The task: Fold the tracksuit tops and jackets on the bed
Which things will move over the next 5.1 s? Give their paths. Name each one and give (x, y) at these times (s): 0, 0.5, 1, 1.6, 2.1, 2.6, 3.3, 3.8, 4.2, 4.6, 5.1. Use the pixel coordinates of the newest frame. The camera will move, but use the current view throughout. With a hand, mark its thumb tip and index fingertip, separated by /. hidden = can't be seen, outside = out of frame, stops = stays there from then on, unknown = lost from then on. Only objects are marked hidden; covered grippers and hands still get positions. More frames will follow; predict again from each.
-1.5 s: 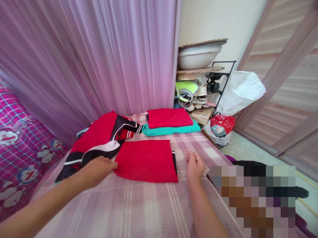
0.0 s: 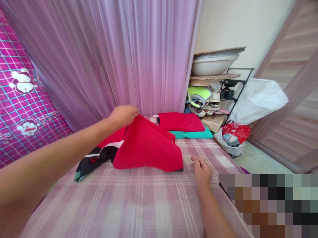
red tracksuit jacket: (147, 147) (115, 110) (113, 129) (98, 140) stops
red tracksuit jacket: (181, 122) (181, 122) (181, 122) (184, 120) (169, 153) (167, 156) (159, 160) (136, 109) (124, 118) (128, 122) (128, 122)
turquoise top: (191, 134) (191, 134) (191, 134) (191, 134) (191, 134) (191, 134) (191, 134) (191, 134) (191, 134) (191, 134) (187, 126)
left hand: (134, 116)/(133, 117) (107, 109)/(106, 110) (134, 130)/(132, 131) (166, 126)/(164, 125) (136, 163)/(137, 165) (150, 161)/(149, 163) (148, 182)/(149, 188) (111, 69)/(112, 76) (107, 113)/(104, 115) (161, 134)/(160, 131) (164, 133)/(162, 133)
right hand: (194, 157)/(191, 158) (193, 157)/(189, 158) (191, 157)/(188, 158) (192, 157)/(187, 158) (207, 157)/(202, 156) (204, 158)/(200, 156) (203, 157)/(199, 157) (201, 157)/(198, 157) stops

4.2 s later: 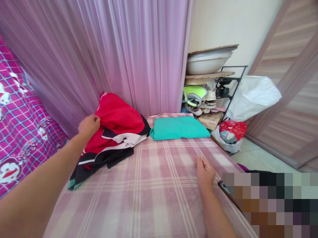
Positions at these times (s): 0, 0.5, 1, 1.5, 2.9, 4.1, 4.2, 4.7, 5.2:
turquoise top: (179, 128) (179, 128) (185, 125) (169, 167) (120, 98) (121, 132) stops
left hand: (101, 116)/(98, 118) (158, 135)/(157, 131) (161, 133)/(159, 134) (128, 192)/(128, 194) (89, 86)/(84, 87) (107, 172)/(106, 159) (106, 172)/(104, 159) (105, 202)/(110, 191) (102, 208)/(107, 195)

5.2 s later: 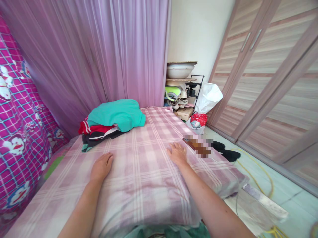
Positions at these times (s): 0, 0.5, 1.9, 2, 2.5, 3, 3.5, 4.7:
right hand: (168, 150)/(170, 145) (168, 149)/(170, 145) (170, 152)/(171, 147) (171, 152)/(172, 147) (172, 156)/(171, 146) (171, 159)/(168, 150) (169, 150)/(167, 149) (142, 123)/(144, 122)

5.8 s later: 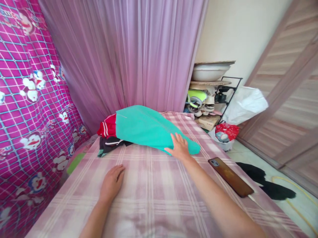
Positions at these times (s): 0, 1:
left hand: (123, 172)/(125, 169) (116, 169)/(112, 161)

